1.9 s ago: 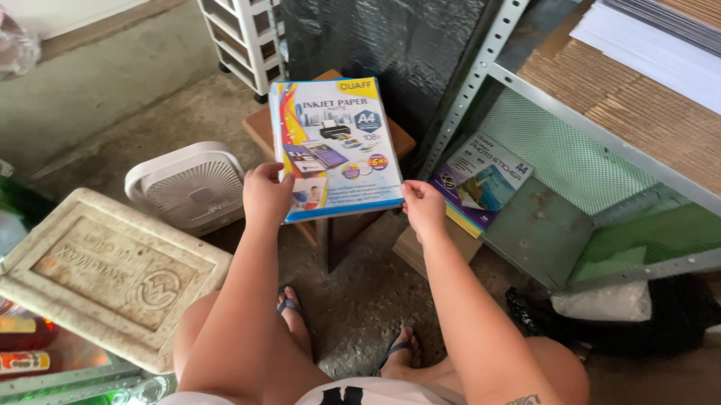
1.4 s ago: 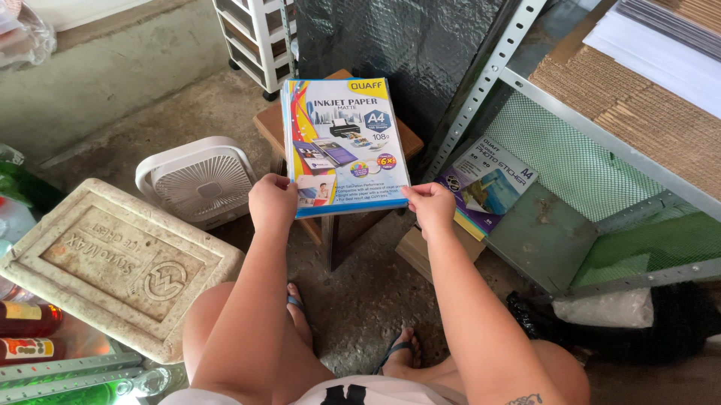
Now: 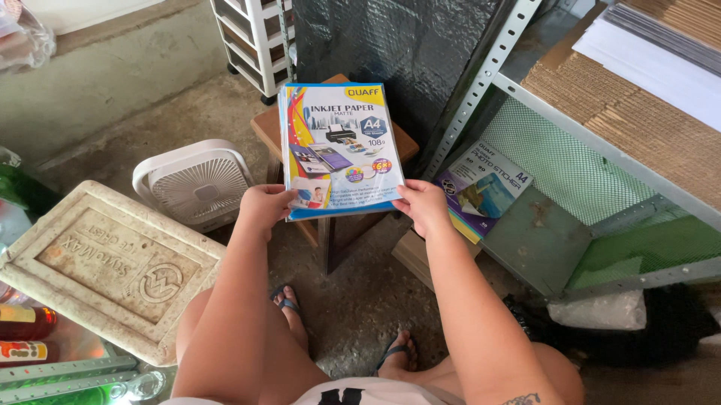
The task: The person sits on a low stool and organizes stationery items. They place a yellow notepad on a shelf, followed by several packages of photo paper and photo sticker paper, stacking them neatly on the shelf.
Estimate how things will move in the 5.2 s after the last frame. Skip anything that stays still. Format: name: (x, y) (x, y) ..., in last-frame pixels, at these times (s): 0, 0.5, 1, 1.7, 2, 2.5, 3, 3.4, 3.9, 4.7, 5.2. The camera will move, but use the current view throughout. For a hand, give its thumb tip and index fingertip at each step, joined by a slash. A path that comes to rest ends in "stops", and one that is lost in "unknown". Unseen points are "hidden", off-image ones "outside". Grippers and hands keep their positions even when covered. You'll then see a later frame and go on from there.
yellow and white Quaff inkjet paper pack: (341, 147) (343, 152) (348, 155) (395, 192) (432, 214) (477, 230) (490, 202) (484, 188) stops
left hand: (296, 191)/(285, 191) (298, 201)/(295, 196) (301, 212)/(297, 197) (342, 231)/(340, 213) (381, 239)/(377, 227) (436, 231)/(431, 220) (449, 197)/(445, 190) (440, 181)/(436, 181) (431, 187)/(426, 188) (434, 193)/(428, 193) (444, 186)/(426, 189)
right hand: (395, 185)/(402, 181) (394, 196)/(400, 186) (401, 205)/(405, 189) (430, 268)/(438, 250) (457, 295)/(461, 278) (495, 297)/(504, 284) (509, 252)/(520, 246) (491, 234)/(502, 234) (483, 234)/(493, 234) (482, 236)/(481, 239) (484, 236)/(482, 238)

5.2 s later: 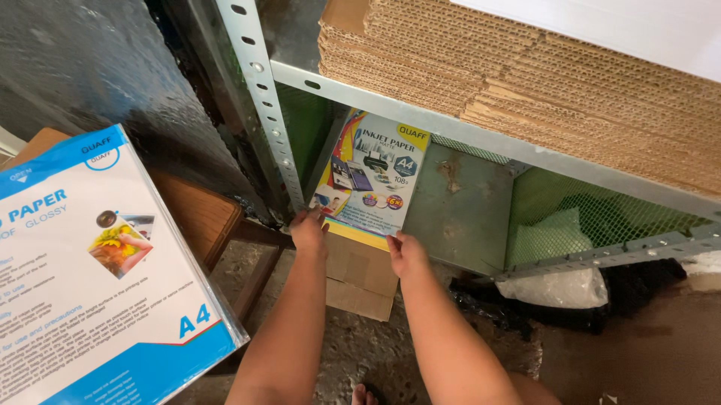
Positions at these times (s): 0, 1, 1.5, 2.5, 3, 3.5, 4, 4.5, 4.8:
yellow and white Quaff inkjet paper pack: (371, 175) (352, 232) stops
blue and white glossy photo paper pack: (90, 281) (90, 281) (90, 281) (82, 286) (89, 276) (79, 270) (74, 249) (145, 267) (222, 304)
left hand: (321, 207)/(305, 214) (346, 265)/(343, 245) outside outside outside outside outside outside outside
right hand: (398, 230)/(398, 231) (361, 228)/(367, 227) (245, 303)/(253, 287) (205, 341)/(216, 317) (213, 324)/(219, 299) (236, 326)/(236, 303) (235, 313)/(236, 295) (282, 350)/(287, 329) (348, 373)/(350, 352)

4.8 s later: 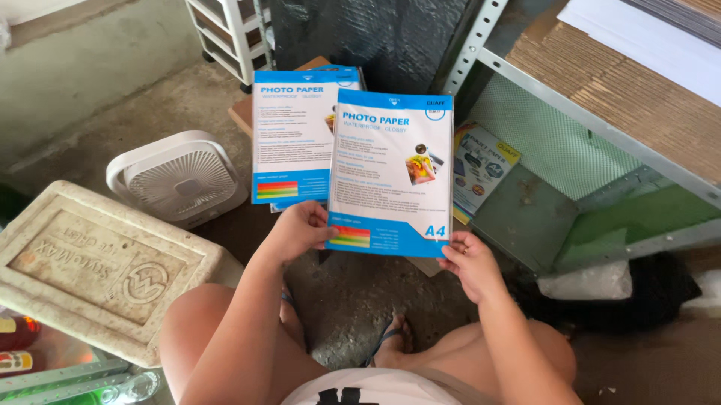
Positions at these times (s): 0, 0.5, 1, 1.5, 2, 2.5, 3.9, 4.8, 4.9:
blue and white glossy photo paper pack: (391, 173) (472, 208) (499, 180) (489, 159) (471, 163) (471, 167) (476, 160) (473, 166) (473, 166)
left hand: (336, 233)/(328, 223) (423, 249)/(416, 237) (445, 199)/(444, 189) (440, 170)/(434, 161) (431, 174)/(424, 177) (445, 179)/(423, 177) (452, 194)/(444, 188) (307, 139)/(301, 131) (279, 153)/(267, 145)
right hand: (443, 248)/(448, 238) (515, 286)/(520, 276) (520, 249)/(528, 244) (494, 222)/(502, 219) (477, 217)/(483, 216) (472, 220)/(477, 219) (475, 202)/(479, 200) (402, 172)/(403, 166) (391, 175)/(392, 168)

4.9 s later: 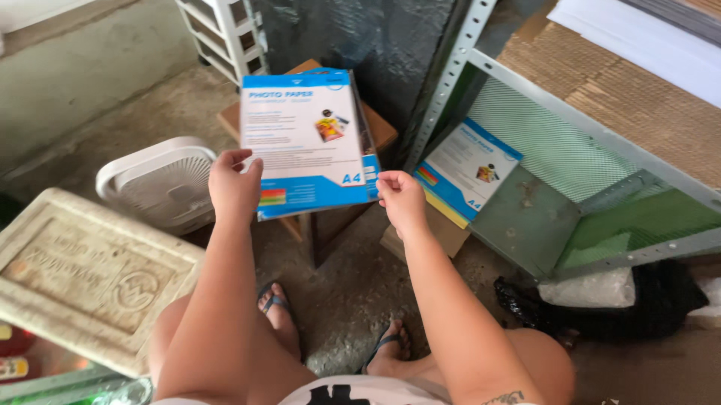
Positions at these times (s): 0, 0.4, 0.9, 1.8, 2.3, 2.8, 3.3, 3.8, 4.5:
blue and white glossy photo paper pack: (305, 143) (301, 142) (301, 140) (305, 144) (348, 162) (443, 187) (472, 190) (465, 190) (461, 181)
left hand: (261, 162)/(249, 155) (244, 195)/(230, 188) (249, 195)/(240, 185) (256, 203)/(247, 194) (303, 227)/(295, 205) (392, 253)/(390, 235) (414, 225)/(415, 215) (418, 200)/(416, 194) (416, 184)/(413, 174)
right hand: (378, 183)/(380, 176) (359, 190)/(367, 180) (360, 179)/(373, 172) (367, 190)/(376, 177) (410, 221)/(417, 206) (485, 266)/(492, 251) (494, 268)/(502, 256) (483, 254)/(491, 245) (469, 235)/(477, 230)

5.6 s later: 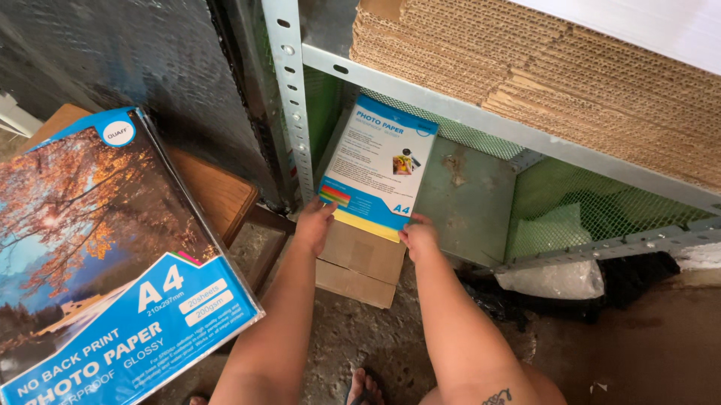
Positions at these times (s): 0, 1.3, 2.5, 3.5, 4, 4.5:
blue photo paper pack with autumn tree picture: (101, 264) (101, 264) (95, 271) (69, 292) (83, 291) (89, 298)
left hand: (342, 199)/(326, 190) (332, 279)/(330, 266) outside outside outside outside
right hand: (407, 225)/(414, 216) (375, 236)/(379, 230) (236, 305)/(241, 293) (198, 337)/(217, 314) (206, 350)/(223, 316) (219, 367)/(224, 324)

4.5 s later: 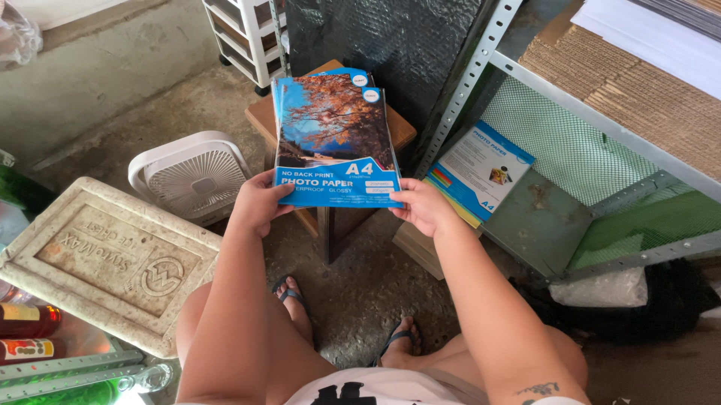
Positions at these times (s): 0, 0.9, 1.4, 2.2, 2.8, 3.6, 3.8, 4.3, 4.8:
blue photo paper pack with autumn tree picture: (336, 143) (407, 191) (453, 210) (474, 189) (462, 184) (473, 174) stops
left hand: (294, 183)/(283, 171) (366, 205)/(365, 178) (422, 196)/(425, 182) (435, 186)/(430, 173) (426, 188)/(420, 173) (446, 176)/(436, 170) (448, 172)/(437, 170) (452, 165)/(433, 168) (445, 170)/(434, 169)
right hand: (388, 194)/(390, 182) (417, 268)/(425, 255) (439, 273)/(448, 265) (482, 242)/(493, 237) (474, 224)/(486, 224) stops

